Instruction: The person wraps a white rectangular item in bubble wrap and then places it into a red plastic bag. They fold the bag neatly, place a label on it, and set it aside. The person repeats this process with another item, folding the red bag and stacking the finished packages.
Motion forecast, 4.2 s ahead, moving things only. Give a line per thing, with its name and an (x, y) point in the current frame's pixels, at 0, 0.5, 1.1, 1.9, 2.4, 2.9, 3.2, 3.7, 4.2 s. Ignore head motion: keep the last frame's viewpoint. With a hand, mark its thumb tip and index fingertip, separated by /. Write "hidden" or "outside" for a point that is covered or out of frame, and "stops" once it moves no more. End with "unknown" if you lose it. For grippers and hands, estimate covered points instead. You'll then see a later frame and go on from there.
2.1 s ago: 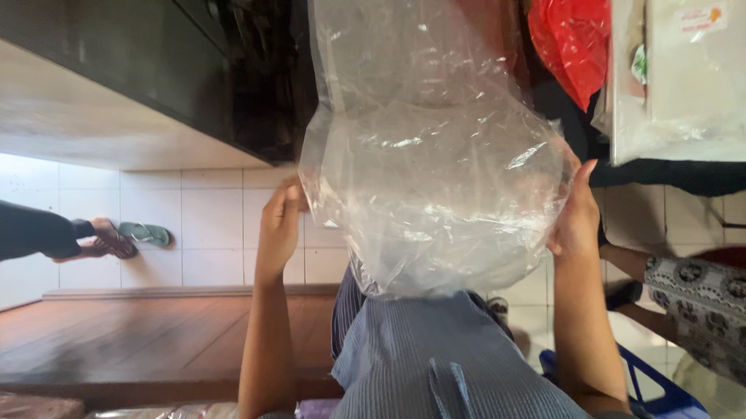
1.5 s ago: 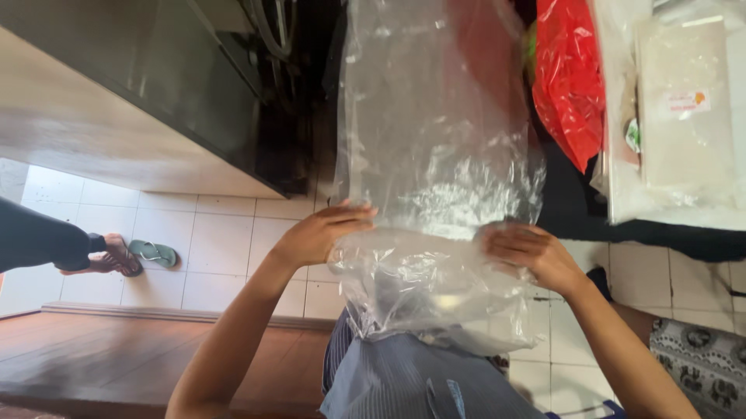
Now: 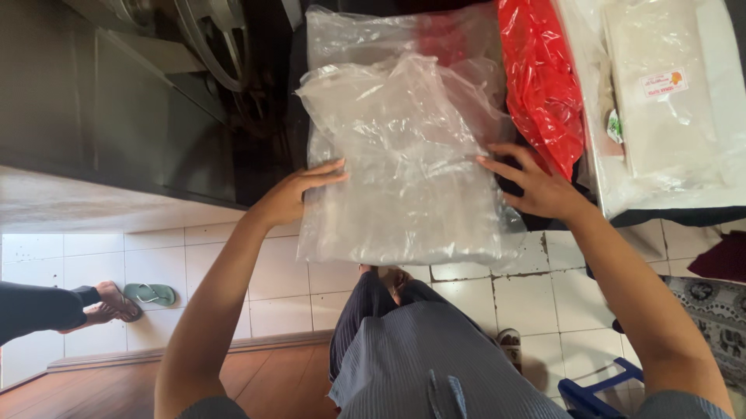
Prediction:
large clear plastic bag: (408, 151) (411, 148) (405, 162) (404, 170) (402, 166) (411, 160) (410, 168) (425, 175) (428, 148)
left hand: (325, 207)/(351, 173) (321, 205)/(331, 198) (312, 225)/(314, 219) (306, 199)/(305, 209) (381, 218)/(380, 190) (379, 210)/(363, 175) (369, 231)/(361, 192) (332, 202)/(329, 184) (325, 141)/(313, 142)
right hand: (503, 195)/(480, 158) (489, 220)/(477, 195) (517, 206)/(517, 189) (426, 254)/(426, 233) (414, 216)/(421, 179) (431, 250)/(434, 190) (480, 243)/(446, 209) (490, 198)/(475, 177) (428, 165)/(437, 123)

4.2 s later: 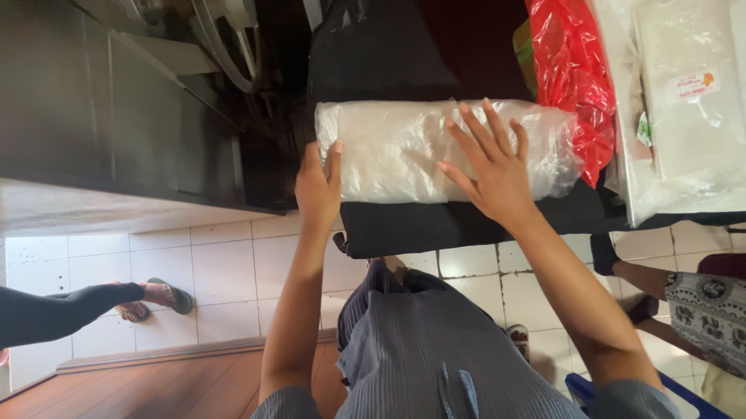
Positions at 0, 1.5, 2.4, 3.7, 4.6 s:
large clear plastic bag: (443, 151) (432, 168) (395, 135) (379, 145) (371, 148)
left hand: (338, 145)/(325, 145) (348, 166)/(331, 167) (384, 125)/(382, 88) (378, 129)/(367, 106) (387, 130)/(389, 102)
right hand: (443, 168)/(453, 126) (463, 164)/(463, 110) (424, 194)/(411, 163) (431, 172)/(425, 120) (427, 133)/(432, 100)

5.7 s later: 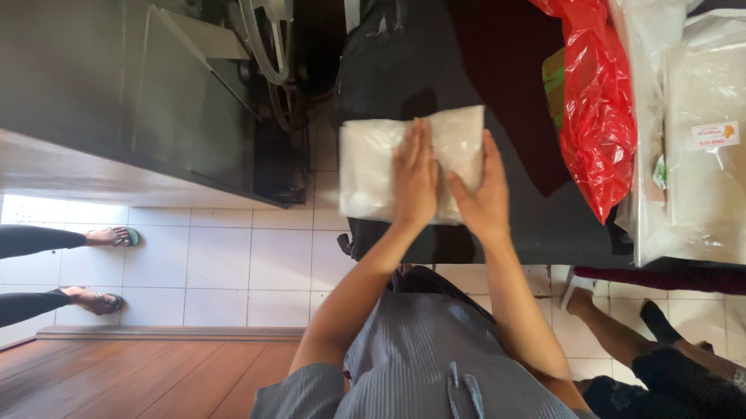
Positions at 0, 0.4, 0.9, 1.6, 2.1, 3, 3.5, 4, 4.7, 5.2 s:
large clear plastic bag: (410, 166) (450, 168) (429, 169) (440, 180) (448, 179) (432, 63) outside outside outside outside
red plastic bag: (597, 105) (597, 105) (597, 105) (597, 105) (597, 105) (597, 105) (597, 105) (597, 105) outside (536, 18)
left hand: (433, 157)/(423, 126) (434, 170)/(416, 136) (389, 174)/(391, 153) (433, 168)/(449, 141) (432, 170)/(446, 141) (419, 73)/(421, 35) (412, 34)/outside (436, 39)/outside (475, 52)/(467, 4) (418, 85)/(401, 38)
right hand: (451, 174)/(488, 131) (495, 175)/(510, 126) (398, 205)/(411, 166) (411, 192)/(446, 164) (415, 196)/(449, 169) (430, 153)/(417, 118) (425, 77)/(426, 41) (459, 106)/(472, 67) (656, 83)/(717, 10) (454, 148)/(491, 88)

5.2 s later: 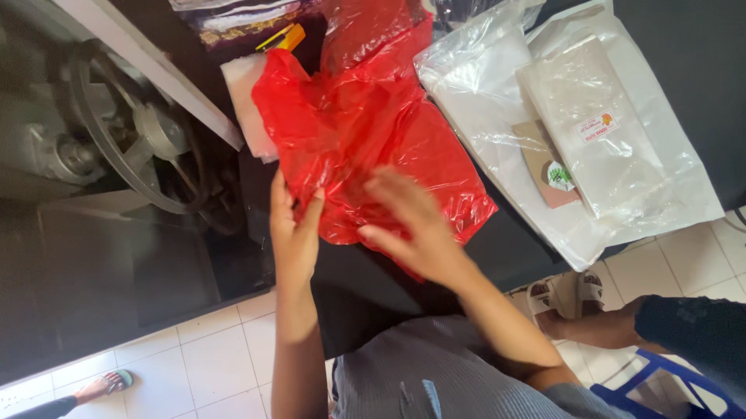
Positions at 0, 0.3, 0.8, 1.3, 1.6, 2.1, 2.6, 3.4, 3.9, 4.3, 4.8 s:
red plastic bag: (367, 140) (360, 139) (325, 193) (332, 217) (333, 226) (325, 232) (329, 244) (339, 243) (345, 238) stops
green tape dispenser: (434, 134) (434, 134) (434, 134) (434, 134) (434, 134) (434, 134) (433, 160) (514, 112) stops
left hand: (318, 192)/(289, 158) (302, 191)/(274, 159) (245, 242)/(240, 223) (251, 269)/(261, 260) (247, 267)/(255, 253) (203, 288)/(213, 275) (223, 292)/(216, 283) (236, 290)/(201, 297) (379, 215)/(365, 186) (373, 224)/(350, 189) (360, 233)/(368, 222)
right hand: (365, 239)/(371, 183) (371, 266)/(383, 196) (386, 295)/(382, 271) (383, 247)/(391, 213) (380, 244)/(385, 212) (452, 212)/(458, 201) (447, 197)/(477, 166) (392, 183)/(389, 165) (394, 187)/(392, 173) (400, 193)/(395, 174) (420, 224)/(392, 216)

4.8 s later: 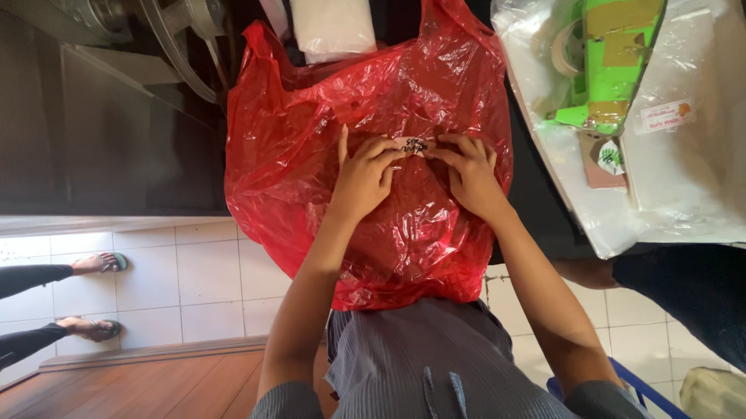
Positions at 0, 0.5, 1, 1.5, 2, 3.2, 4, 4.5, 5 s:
red plastic bag: (371, 175) (368, 177) (376, 174) (379, 168) (376, 168) (419, 172) (340, 176) (385, 169) (371, 185)
left hand: (390, 166)/(402, 157) (391, 179)/(394, 158) (402, 179)/(395, 157) (399, 176)/(392, 165) (410, 178)/(397, 141) (411, 103)/(408, 81) (318, 108)/(297, 75) (355, 41)/(336, 8) (298, 172)/(271, 151)
right hand: (455, 172)/(428, 155) (472, 181)/(518, 153) (457, 171)/(468, 138) (418, 187)/(421, 157) (419, 187)/(423, 155) (538, 189)/(539, 159) (406, 305)/(434, 216) (478, 243)/(532, 213) (497, 249)/(505, 239)

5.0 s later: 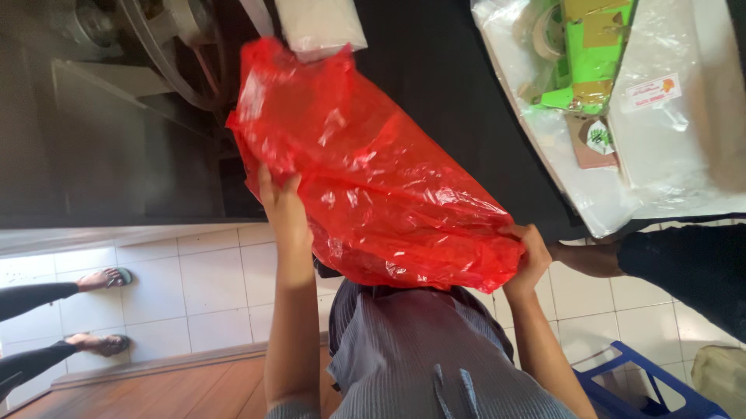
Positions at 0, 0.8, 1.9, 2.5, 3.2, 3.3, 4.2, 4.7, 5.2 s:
red plastic bag: (367, 180) (400, 154) (393, 144) (385, 154) (380, 162) (378, 166) (420, 165) (415, 174) (406, 182)
left hand: (294, 170)/(267, 151) (370, 39)/(358, 22) (324, 102)/(290, 59) (390, 173)/(368, 122) (318, 231)/(345, 200) (323, 237)/(343, 203) (337, 209)/(342, 196) (349, 203)/(347, 213) (321, 200)/(320, 213)
right hand: (497, 237)/(504, 227) (488, 239)/(502, 220) (480, 272)/(461, 238) (419, 268)/(398, 206) (484, 175)/(438, 155) (477, 185)/(429, 171) (484, 181)/(478, 172) (476, 172)/(477, 166) (484, 166)/(487, 172)

